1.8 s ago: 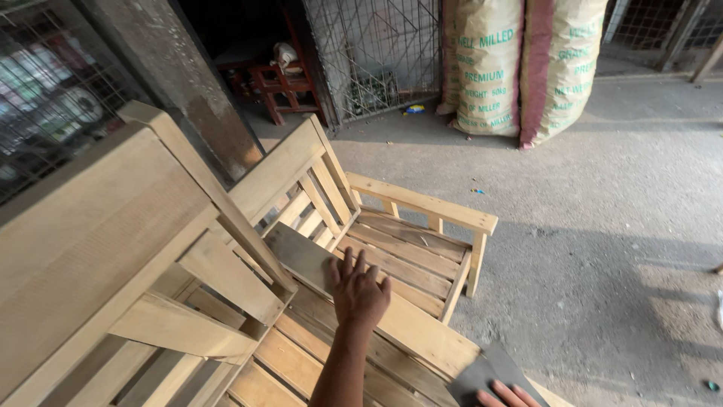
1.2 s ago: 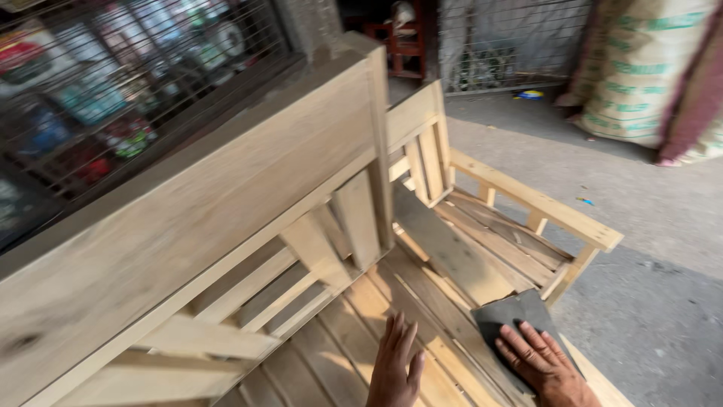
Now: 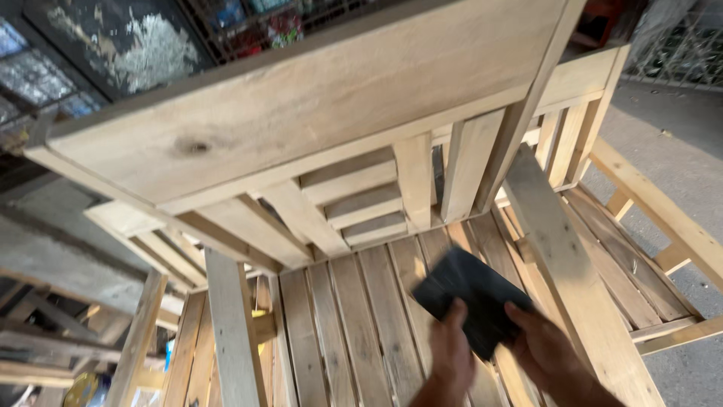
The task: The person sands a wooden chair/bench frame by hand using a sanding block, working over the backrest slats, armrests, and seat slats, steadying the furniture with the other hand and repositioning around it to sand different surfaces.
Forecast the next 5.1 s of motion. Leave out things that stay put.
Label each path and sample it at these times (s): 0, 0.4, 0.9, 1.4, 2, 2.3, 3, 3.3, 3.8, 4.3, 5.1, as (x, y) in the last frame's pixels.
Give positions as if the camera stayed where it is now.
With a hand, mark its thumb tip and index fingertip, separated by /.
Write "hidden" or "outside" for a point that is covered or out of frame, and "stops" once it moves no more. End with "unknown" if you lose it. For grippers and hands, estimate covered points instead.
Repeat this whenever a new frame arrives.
dark gray sandpaper sheet: (472, 298) (429, 356) (426, 328) (416, 286) (409, 292) (412, 357) (427, 360) (420, 330) (429, 306) (440, 297) (465, 292)
left hand: (458, 300)/(462, 296) (457, 380)/(458, 334) (448, 338)/(442, 290) (448, 291)/(430, 258) (442, 306)/(426, 269) (443, 373)/(425, 331) (462, 379)/(461, 338) (456, 342)/(444, 302) (467, 322)/(461, 283) (475, 313)/(467, 276) (499, 309)/(488, 273)
right hand: (513, 300)/(498, 295) (517, 243)/(533, 189) (527, 248)/(540, 196) (526, 249)/(537, 198) (525, 249)/(534, 196) (523, 253)/(534, 198) (524, 249)/(536, 195) (524, 248)/(534, 194) (519, 249)/(529, 194) (518, 254)/(529, 200) (522, 254)/(533, 200)

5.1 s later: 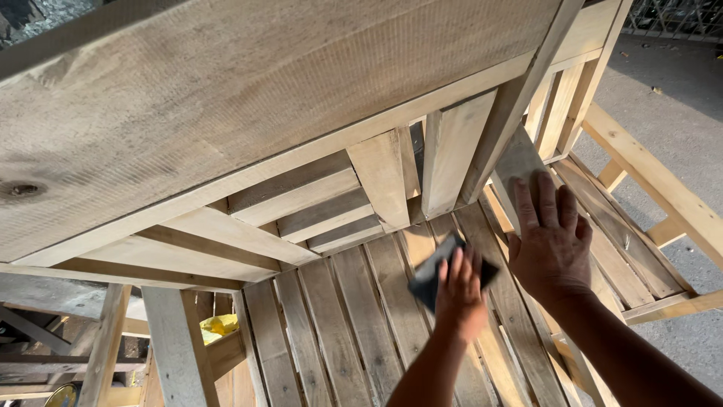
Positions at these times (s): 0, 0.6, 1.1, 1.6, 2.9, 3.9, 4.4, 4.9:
dark gray sandpaper sheet: (452, 275) (466, 284) (463, 244) (467, 244) (493, 335) outside outside (454, 397)
left hand: (487, 291)/(475, 254) (489, 309)/(497, 273) (490, 264)/(494, 233) (489, 269)/(502, 236) (512, 365)/(537, 334) outside outside outside/(495, 398)
right hand: (511, 237)/(523, 178) (514, 236)/(526, 176) (516, 233)/(529, 175) (521, 233)/(532, 174) (522, 228)/(532, 167) (523, 229)/(536, 170) (523, 227)/(540, 176) (528, 230)/(541, 178)

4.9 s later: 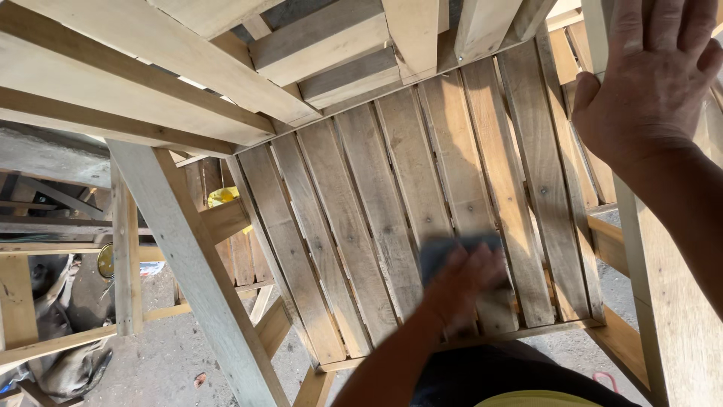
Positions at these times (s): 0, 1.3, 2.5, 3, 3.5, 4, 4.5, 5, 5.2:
dark gray sandpaper sheet: (461, 266) (447, 265) (439, 238) (444, 242) (414, 180) (396, 145) (413, 179) (421, 227) (402, 141)
left hand: (464, 295)/(502, 268) (453, 281)/(487, 257) (454, 259)/(479, 228) (459, 260)/(480, 224) (447, 203)/(449, 162) (436, 167)/(425, 125) (445, 205)/(442, 163) (448, 239)/(451, 203) (441, 155)/(429, 119)
right hand: (595, 85)/outside (585, 94)/(553, 59) (550, 126)/(556, 111) (521, 135)/(518, 76) (563, 101)/(552, 50) (541, 136)/(529, 107) (542, 133)/(549, 111) (547, 128)/(552, 104) (549, 126)/(554, 105)

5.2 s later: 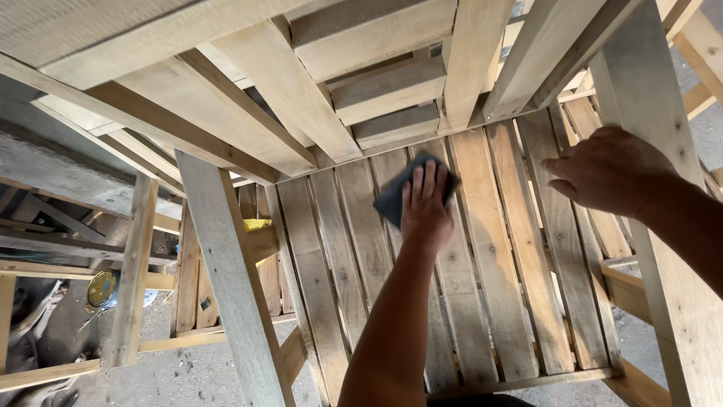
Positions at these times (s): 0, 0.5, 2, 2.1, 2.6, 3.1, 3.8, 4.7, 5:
dark gray sandpaper sheet: (416, 192) (416, 195) (384, 267) (395, 315) (392, 286) (386, 277) (377, 265) (356, 326) (341, 290)
left hand: (452, 208)/(442, 175) (448, 207)/(435, 172) (419, 283)/(406, 250) (425, 323)/(414, 284) (418, 303)/(406, 265) (415, 292)/(400, 256) (410, 285)/(393, 246) (390, 328)/(366, 293) (379, 294)/(353, 266)
right hand: (554, 188)/(558, 171) (554, 188)/(557, 169) (589, 152)/(594, 153) (588, 153)/(591, 155) (577, 149)/(582, 150) (568, 138)/(574, 139) (574, 146)/(573, 144) (572, 141)/(563, 129) (568, 140)/(561, 126)

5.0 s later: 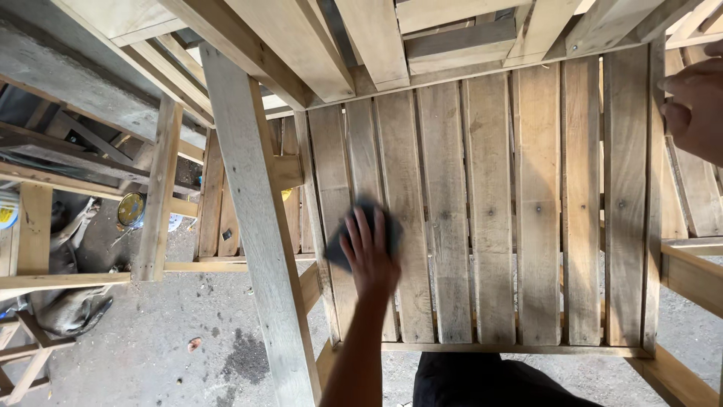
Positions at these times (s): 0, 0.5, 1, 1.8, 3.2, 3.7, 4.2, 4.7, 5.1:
dark gray sandpaper sheet: (363, 235) (349, 241) (337, 216) (328, 162) (360, 270) (331, 208) (338, 260) (339, 286) (338, 271)
left hand: (401, 244)/(378, 213) (387, 242)/(355, 214) (368, 215)/(350, 191) (361, 154)/(343, 131) (383, 274)/(368, 238) (360, 196)/(347, 177) (364, 241)/(366, 233) (363, 267)/(366, 253) (362, 252)/(363, 242)
right hand: (655, 94)/(650, 76) (656, 97)/(654, 77) (658, 103)/(655, 77) (663, 119)/(661, 101) (647, 103)/(653, 99) (637, 82)/(640, 73) (643, 80)/(646, 86) (648, 86)/(645, 83) (645, 80)/(642, 80)

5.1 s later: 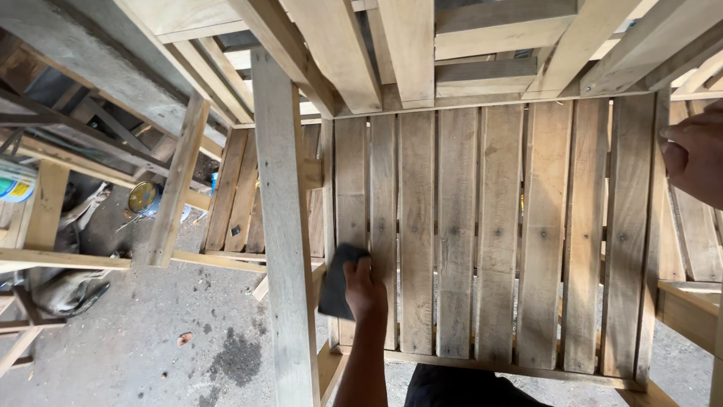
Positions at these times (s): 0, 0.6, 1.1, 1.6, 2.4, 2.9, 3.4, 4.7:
dark gray sandpaper sheet: (342, 280) (342, 299) (341, 286) (377, 322) (374, 339) (373, 319) (371, 221) (367, 207)
left hand: (367, 264)/(370, 254) (369, 282)/(374, 273) (368, 266)/(369, 257) (415, 313)/(398, 290) (401, 339)/(397, 310) (403, 327)/(397, 299) (400, 222)/(394, 198) (400, 209)/(395, 185)
right hand: (654, 130)/(651, 130) (650, 127)/(653, 134) (657, 135)/(655, 132) (667, 153)/(669, 142) (657, 140)/(664, 130) (659, 142)/(663, 126) (655, 156)/(662, 142) (651, 141)/(668, 148)

